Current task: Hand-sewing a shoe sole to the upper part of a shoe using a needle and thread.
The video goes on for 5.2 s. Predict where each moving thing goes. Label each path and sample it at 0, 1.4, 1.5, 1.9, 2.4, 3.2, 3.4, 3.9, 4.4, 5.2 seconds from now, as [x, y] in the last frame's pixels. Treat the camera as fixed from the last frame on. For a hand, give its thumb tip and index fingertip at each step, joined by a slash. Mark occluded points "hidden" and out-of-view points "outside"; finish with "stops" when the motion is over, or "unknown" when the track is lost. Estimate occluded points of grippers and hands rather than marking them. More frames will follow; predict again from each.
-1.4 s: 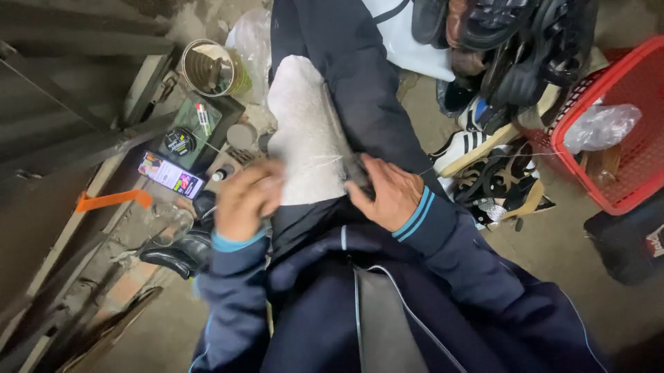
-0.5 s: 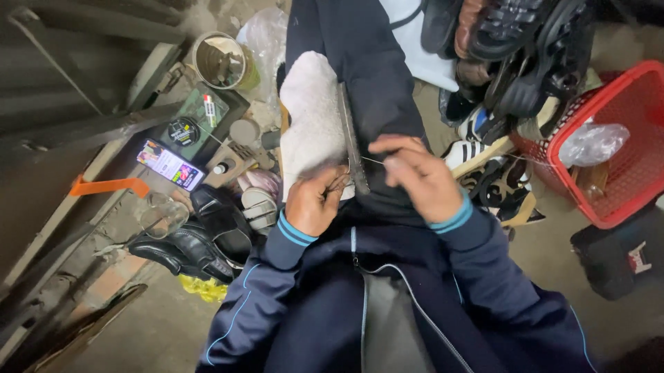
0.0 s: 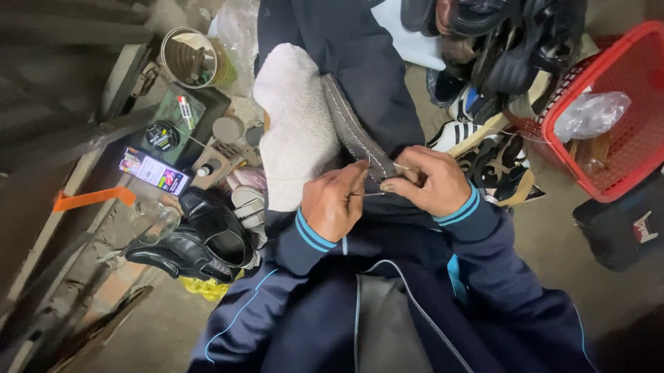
dark stitched shoe sole: [356, 131] [373, 128] [364, 134] [355, 133] [342, 143] [340, 146] [338, 150] [338, 150] [338, 150] [355, 134]
sewing awl needle: [363, 194] [381, 150] [374, 156] [375, 158] [350, 166] [336, 181] [279, 198] [292, 202] [313, 216] [336, 189]
white sewing thread: [399, 168] [363, 144] [354, 148] [360, 156] [362, 165] [360, 175] [351, 172] [358, 192] [347, 178] [361, 163]
left hand: [365, 173]/[371, 162] [358, 174]/[379, 159] [348, 181]/[371, 167] [349, 181]/[373, 167] [335, 179]/[336, 176] [338, 188]/[333, 179] [310, 193]/[279, 200] [307, 203]/[297, 221] [333, 204]/[335, 201] [357, 184]/[355, 184]
right hand: [385, 180]/[401, 178] [403, 157]/[410, 146] [391, 165]/[399, 152] [374, 176]/[389, 169] [369, 168]/[373, 147] [372, 184]/[357, 154] [377, 174]/[370, 152] [403, 231]/[391, 235] [347, 205]/[357, 176] [381, 174]/[396, 160]

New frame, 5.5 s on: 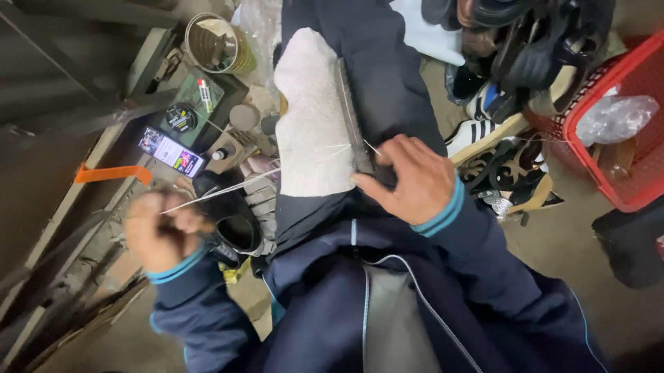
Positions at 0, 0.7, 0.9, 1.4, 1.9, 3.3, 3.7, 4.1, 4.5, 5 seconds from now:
dark stitched shoe sole: [352, 122] [346, 123] [345, 122] [361, 118] [386, 117] [363, 122] [358, 123] [353, 131] [350, 137] [345, 133]
sewing awl needle: [192, 220] [326, 175] [329, 171] [373, 179] [350, 135] [370, 149] [369, 148] [353, 152] [352, 154] [348, 157]
white sewing thread: [265, 174] [338, 164] [373, 157] [416, 128] [385, 137] [366, 151] [433, 154] [389, 140] [370, 158] [367, 159]
left hand: [156, 195]/[166, 212] [336, 167]/[337, 154] [335, 168]/[342, 153] [361, 161]/[374, 147] [341, 152]/[354, 138] [338, 170]/[367, 155] [339, 160]/[369, 151] [327, 164]/[347, 153] [350, 162]/[349, 158] [344, 165]/[340, 157]
right hand: [355, 173]/[383, 167] [365, 146]/[361, 136] [383, 169]/[384, 190] [381, 172]/[407, 176] [431, 145]/[436, 145] [385, 158]/[399, 148] [367, 169]/[386, 154] [421, 127]/[428, 112] [400, 187]/[391, 185] [377, 166]/[362, 138]

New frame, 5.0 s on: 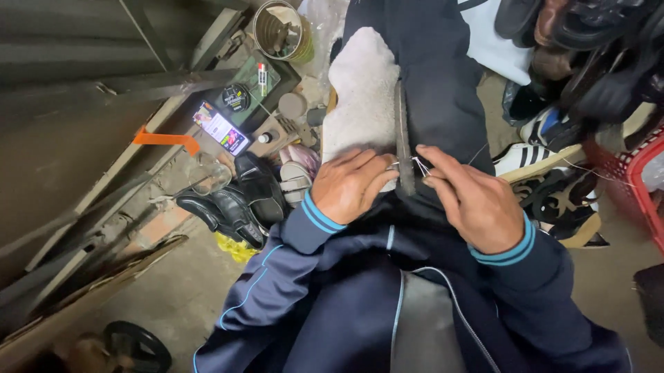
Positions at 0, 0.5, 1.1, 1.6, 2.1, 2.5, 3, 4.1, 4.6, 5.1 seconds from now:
dark stitched shoe sole: [403, 137] [401, 138] [398, 141] [415, 137] [425, 130] [425, 127] [407, 136] [409, 133] [428, 125] [431, 126]
sewing awl needle: [403, 161] [340, 178] [350, 185] [387, 203] [392, 159] [429, 150] [231, 200] [377, 181] [429, 161] [454, 147]
white sewing thread: [420, 166] [411, 168] [384, 168] [405, 179] [422, 153] [438, 159] [422, 159] [433, 160] [441, 151] [460, 142]
left hand: [398, 168]/[394, 160] [363, 177]/[337, 159] [376, 175]/[377, 168] [402, 200]/[403, 202] [405, 156]/[405, 143] [425, 151]/[426, 154] [248, 190]/[248, 208] [393, 176]/[401, 166] [416, 169]/[425, 157] [429, 171]/[448, 156]
right hand: [430, 175]/[421, 145] [434, 181]/[417, 175] [393, 191]/[419, 149] [423, 176]/[436, 161] [454, 170]/[453, 167] [450, 168]/[452, 161] [459, 159]/[462, 161] [481, 163]/[462, 190] [449, 171]/[474, 197] [469, 160]/[474, 166]

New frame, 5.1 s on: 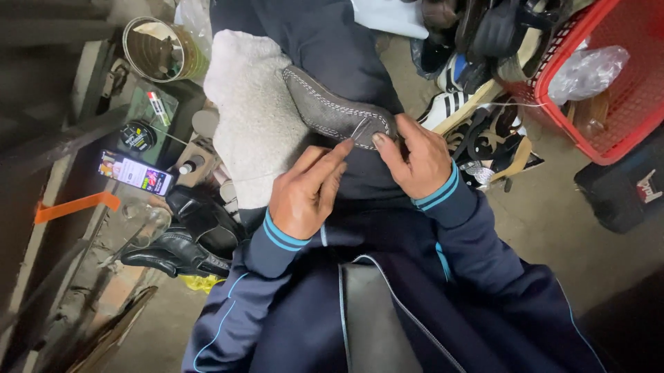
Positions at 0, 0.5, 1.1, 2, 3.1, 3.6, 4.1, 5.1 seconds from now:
dark stitched shoe sole: [337, 112] [336, 113] [329, 123] [320, 132] [313, 131] [312, 132] [310, 133] [304, 139]
sewing awl needle: [355, 134] [358, 133] [341, 147] [327, 151] [322, 158] [322, 159] [318, 162] [257, 198]
white sewing thread: [359, 126] [359, 126] [359, 126] [359, 126] [347, 172] [334, 153] [332, 163] [332, 187]
left hand: [340, 165]/[352, 145] [341, 162]/[353, 143] [313, 171]/[336, 156] [317, 167]/[326, 159] [313, 170]/[311, 164] [309, 170]/[315, 165] [305, 169]/[311, 167] [276, 189]/[271, 205]
right hand: [380, 137]/[389, 139] [378, 138]/[387, 137] [359, 161]/[375, 157] [358, 149]/[353, 129] [361, 169]/[355, 167] [347, 154]/[336, 149] [345, 165]/[331, 144] [364, 223]/[356, 221]

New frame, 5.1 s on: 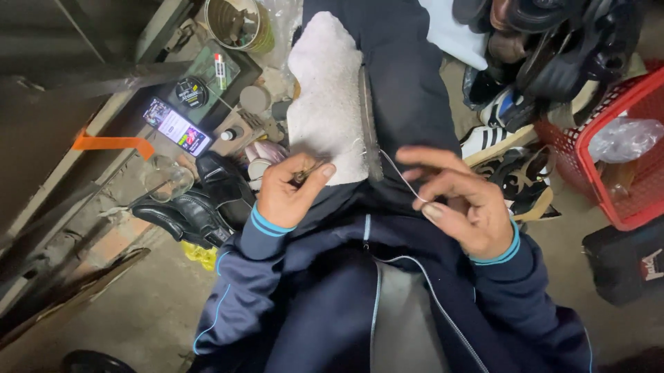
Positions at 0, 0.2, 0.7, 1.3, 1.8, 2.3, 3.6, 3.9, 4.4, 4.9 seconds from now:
dark stitched shoe sole: [369, 124] [369, 124] [376, 126] [375, 124] [369, 123] [369, 123] [376, 123] [398, 131] [403, 122] [389, 114]
sewing awl needle: [309, 172] [341, 163] [360, 167] [333, 171] [156, 205] [335, 173] [366, 173] [374, 176] [299, 116] [295, 112]
white sewing thread: [396, 172] [383, 157] [373, 155] [368, 150] [375, 150] [394, 137] [438, 143] [408, 157] [378, 127] [366, 120]
left hand: [330, 167]/[320, 181] [355, 158]/[352, 144] [369, 168]/[354, 188] [354, 171]/[352, 171] [168, 185]/[170, 192] [347, 170]/[353, 159] [372, 165]/[381, 151] [390, 171]/[403, 158] [300, 131]/[308, 119] [298, 102]/[306, 97]
right hand: [427, 209]/[415, 208] [386, 196]/[393, 164] [384, 173]/[401, 153] [381, 177]/[399, 159] [441, 147]/[443, 147] [401, 160]/[401, 141] [383, 171]/[409, 187] [426, 168]/[437, 177] [428, 128]/[441, 150] [416, 120]/[414, 130]

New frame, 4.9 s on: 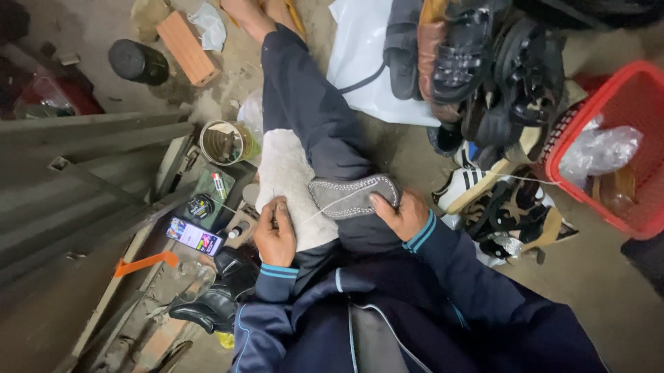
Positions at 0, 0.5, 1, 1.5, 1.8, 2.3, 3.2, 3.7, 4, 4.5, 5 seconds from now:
dark stitched shoe sole: [353, 196] [350, 197] [352, 201] [355, 209] [359, 211] [375, 213] [363, 200] [361, 200] [360, 201] [359, 199] [354, 204]
sewing awl needle: [275, 212] [273, 211] [276, 212] [281, 218] [286, 217] [284, 213] [279, 204] [257, 212] [260, 231] hidden hidden
white sewing thread: [337, 202] [334, 203] [334, 204] [337, 202] [343, 200] [352, 203] [350, 208] [348, 203] [344, 202] [343, 201] [335, 204]
left hand: [275, 205]/[282, 198] [274, 205]/[281, 200] [280, 209]/[283, 201] [285, 213]/[287, 206] [292, 213]/[293, 207] [294, 208]/[285, 202] [284, 199]/[289, 207] [266, 212]/[256, 209] [279, 232]/[265, 224] [276, 233]/[266, 225] [277, 238]/[270, 231]
right hand: [375, 198]/[379, 203] [370, 199]/[374, 202] [371, 203]/[374, 203] [369, 217]/[376, 213] [384, 220]/[389, 221] [404, 218]/[404, 222] [393, 203]/[390, 199] [390, 203]/[392, 208] [393, 204]/[389, 200] [389, 201]/[388, 195] [386, 204]/[387, 206]

